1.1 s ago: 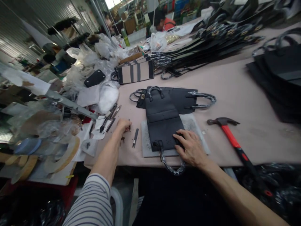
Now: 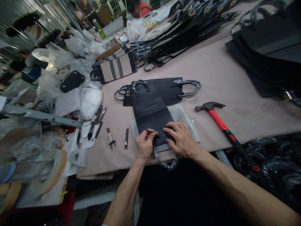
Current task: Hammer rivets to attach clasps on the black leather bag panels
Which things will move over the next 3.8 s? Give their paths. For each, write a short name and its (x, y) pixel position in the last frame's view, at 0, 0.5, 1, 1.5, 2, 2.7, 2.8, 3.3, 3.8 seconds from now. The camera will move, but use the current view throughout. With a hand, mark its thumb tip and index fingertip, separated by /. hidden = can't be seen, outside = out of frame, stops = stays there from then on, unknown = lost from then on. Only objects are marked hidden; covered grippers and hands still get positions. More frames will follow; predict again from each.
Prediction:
red and black claw hammer: (227, 132) (227, 132) (227, 132) (227, 132) (225, 128) (220, 114) (182, 146) (200, 136) (214, 127)
left hand: (154, 132)/(154, 132) (155, 132)/(155, 132) (157, 136)/(160, 135) (157, 132)/(159, 133) (158, 135)/(160, 136) stops
right hand: (167, 139)/(163, 130) (168, 139)/(164, 130) (168, 139)/(164, 130) (179, 133)/(177, 125) unknown

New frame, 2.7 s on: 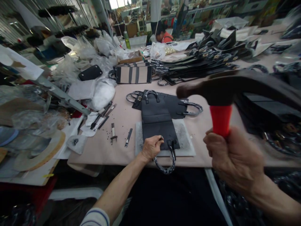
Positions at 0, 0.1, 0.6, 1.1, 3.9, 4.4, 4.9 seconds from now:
red and black claw hammer: (222, 129) (189, 148) (200, 148) (209, 146) (212, 150) stops
black leather bag panel with handles: (157, 120) (157, 120) (157, 120) (157, 120) hidden outside outside
thin round metal punch: (161, 139) (161, 140) (161, 140) (161, 139) hidden (130, 127) (130, 127)
left hand: (161, 142)/(163, 142) (161, 142)/(163, 143) (162, 142)/(163, 143) (162, 141)/(164, 142) (276, 107)/(252, 104) (189, 141)/(183, 142) (168, 127)/(168, 124)
right hand: (199, 141)/(202, 147) (195, 145)/(198, 152) (194, 149)/(201, 154) (198, 142)/(199, 140) outside unknown

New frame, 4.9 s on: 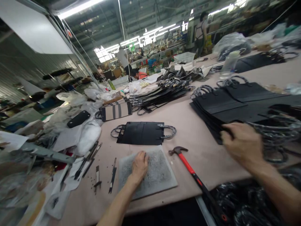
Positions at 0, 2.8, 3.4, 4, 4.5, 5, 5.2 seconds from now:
black leather bag panel with gold clasp: (142, 133) (150, 145) (142, 153) (142, 155) stops
left hand: (147, 158)/(148, 154) (108, 182)/(109, 190) (153, 204)/(153, 202) (158, 210)/(158, 201) (104, 188)/(101, 190) (101, 172)/(98, 172) (104, 168)/(101, 171)
right hand: (211, 137)/(208, 132) (165, 110)/(167, 117) (151, 172)/(150, 164) (151, 178)/(150, 168) stops

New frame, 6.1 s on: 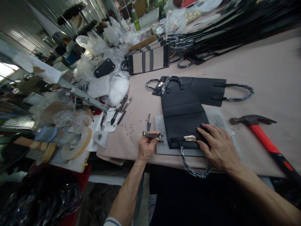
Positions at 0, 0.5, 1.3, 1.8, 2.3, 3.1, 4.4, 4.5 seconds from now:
wide metal punch with crossbar: (152, 135) (150, 136) (160, 139) (162, 141) (161, 143) (162, 142) (166, 140) (166, 139)
left hand: (158, 138)/(157, 134) (158, 138)/(157, 135) (168, 141)/(167, 138) (170, 142)/(170, 140) (169, 142)/(168, 140) (169, 143)/(170, 140) (172, 140)/(173, 139) (172, 140)/(174, 138)

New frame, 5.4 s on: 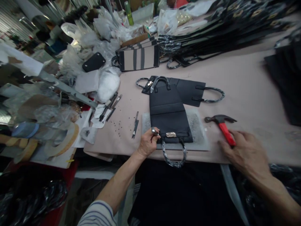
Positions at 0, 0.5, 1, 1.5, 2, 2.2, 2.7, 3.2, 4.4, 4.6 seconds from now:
red and black claw hammer: (232, 143) (229, 144) (211, 116) (189, 137) (235, 136) (238, 140) stops
wide metal punch with crossbar: (155, 132) (156, 131) (156, 130) (157, 131) (156, 131) (155, 132) (151, 132) (151, 136) (171, 130) (172, 132)
left hand: (158, 135)/(159, 133) (157, 136)/(159, 135) (157, 136)/(159, 135) (157, 136)/(160, 135) (157, 136)/(159, 133) (157, 135)/(159, 133) (158, 133)/(159, 132) (157, 135)/(157, 134) (179, 132)/(179, 129) (181, 134)/(181, 130)
right hand: (221, 139)/(223, 132) (217, 136)/(221, 140) (194, 134)/(196, 133) (193, 138)/(194, 140) (229, 132)/(231, 136) (201, 131)/(202, 122) (190, 137)/(185, 129) (188, 138)/(185, 130) (190, 140)/(186, 130) (190, 140)/(187, 130)

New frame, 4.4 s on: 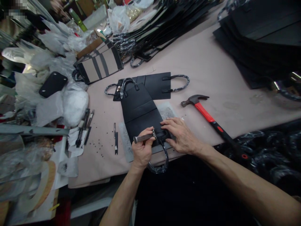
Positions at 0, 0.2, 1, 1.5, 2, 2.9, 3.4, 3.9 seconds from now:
red and black claw hammer: (213, 122) (213, 122) (213, 122) (213, 122) (213, 122) (209, 123) (254, 128) (213, 159)
wide metal punch with crossbar: (144, 137) (146, 139) (150, 138) (151, 140) (152, 137) (159, 132) (160, 129) (162, 131)
left hand: (153, 137)/(152, 133) (156, 138)/(155, 134) (159, 137)/(159, 133) (159, 138)/(160, 135) (159, 135)/(160, 133) stops
right hand: (168, 139)/(162, 130) (169, 138)/(162, 130) (169, 138)/(162, 130) (169, 137)/(164, 126) (169, 137)/(164, 128) (208, 129)/(209, 127) (227, 144)/(229, 142) (228, 172)/(240, 172)

